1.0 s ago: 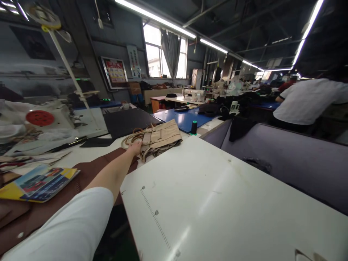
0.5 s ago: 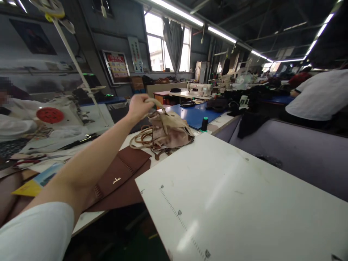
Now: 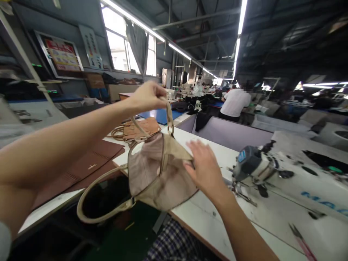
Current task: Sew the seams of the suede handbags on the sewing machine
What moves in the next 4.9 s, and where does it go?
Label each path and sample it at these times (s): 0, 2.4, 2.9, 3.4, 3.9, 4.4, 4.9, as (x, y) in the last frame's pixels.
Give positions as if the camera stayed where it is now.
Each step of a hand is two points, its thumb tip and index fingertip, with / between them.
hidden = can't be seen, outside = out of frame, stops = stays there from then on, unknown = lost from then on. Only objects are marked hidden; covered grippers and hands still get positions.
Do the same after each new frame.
beige suede handbag: (160, 173) (185, 163) (178, 162) (180, 166) (181, 181) stops
left hand: (165, 105)/(162, 108) (224, 180)/(230, 185) (212, 184)/(217, 191) (223, 187)/(224, 184) (222, 192)/(222, 182) (220, 198)/(223, 185) (215, 191)/(224, 184)
right hand: (188, 165)/(186, 147) (218, 188)/(215, 183) unknown

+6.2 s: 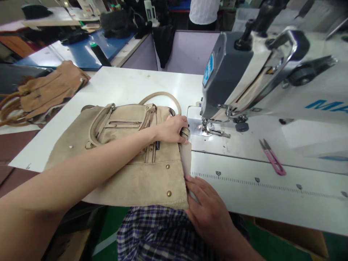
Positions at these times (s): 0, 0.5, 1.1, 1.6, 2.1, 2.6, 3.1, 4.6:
beige suede handbag: (124, 154) (134, 154) (143, 139) (142, 134) (143, 131) (145, 132) (124, 171) (142, 182)
left hand: (186, 143)/(184, 135) (191, 129)/(187, 124) (199, 125)/(199, 119) (199, 123)/(199, 120) (198, 116)/(200, 114) (181, 119)/(188, 123) unknown
right hand: (187, 200)/(178, 193) (205, 177)/(192, 175) (211, 172)/(199, 169) (210, 171)/(199, 168) (208, 168)/(195, 162) (205, 171)/(199, 177) (206, 195)/(184, 187) (201, 206)/(191, 201)

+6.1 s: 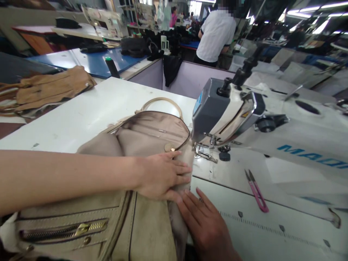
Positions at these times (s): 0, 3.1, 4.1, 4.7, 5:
beige suede handbag: (120, 188) (134, 166) (139, 158) (143, 147) (144, 144)
right hand: (192, 217)/(178, 203) (184, 216)/(176, 212) (186, 195)/(179, 194) (192, 195)/(181, 187) (195, 191)/(184, 180)

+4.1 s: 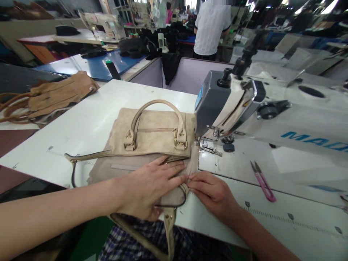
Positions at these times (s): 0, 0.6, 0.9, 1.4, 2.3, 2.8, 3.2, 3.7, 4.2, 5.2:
beige suede handbag: (146, 154) (149, 143) (149, 140) (156, 126) (116, 138) (99, 163) (85, 186) (58, 156) (98, 176) (111, 174)
left hand: (164, 214)/(189, 177) (177, 182)/(192, 177) (180, 178)/(193, 173) (183, 155)/(193, 153) (104, 165)/(105, 173) unknown
right hand: (193, 187)/(186, 186) (198, 187)/(187, 180) (201, 184)/(190, 173) (202, 169)/(193, 154) (163, 174)/(156, 158) (163, 182)/(157, 165) (156, 215)/(146, 183) (127, 201)/(124, 196) (147, 218)/(138, 187) (157, 201)/(145, 189)

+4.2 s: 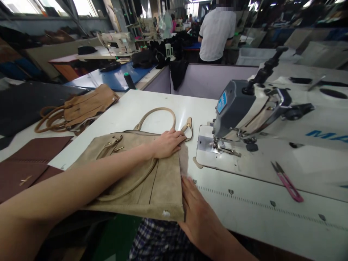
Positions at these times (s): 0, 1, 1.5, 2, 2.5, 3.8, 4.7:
beige suede handbag: (133, 174) (143, 172) (166, 166) (168, 161) (168, 160) (156, 172) (163, 177)
left hand: (181, 146)/(187, 138) (188, 142)/(185, 140) (210, 142)/(207, 139) (211, 139)/(211, 138) (211, 138)/(212, 138) (178, 203)/(174, 213) (179, 208)/(193, 216)
right hand: (177, 212)/(168, 184) (185, 197)/(173, 186) (216, 198)/(200, 183) (212, 193)/(198, 178) (213, 189)/(196, 175) (216, 209)/(200, 195) (224, 222)/(215, 212)

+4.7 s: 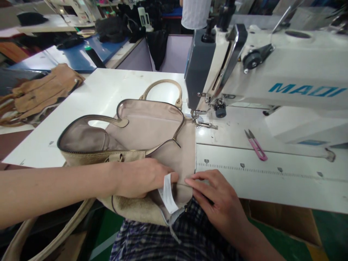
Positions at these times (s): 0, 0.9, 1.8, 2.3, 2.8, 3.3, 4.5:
beige suede handbag: (133, 156) (136, 153) (147, 132) (149, 119) (128, 120) (135, 156) (138, 147)
left hand: (153, 182)/(167, 187) (163, 171)/(190, 157) (182, 152)/(186, 156) (187, 139)/(185, 146) (186, 178)/(183, 167) (186, 143)/(198, 132) (170, 142)/(191, 133)
right hand: (195, 186)/(186, 180) (193, 195)/(185, 187) (197, 166)/(189, 166) (194, 148)/(189, 150) (194, 136)/(187, 132) (196, 150)/(186, 143) (192, 160)/(182, 161)

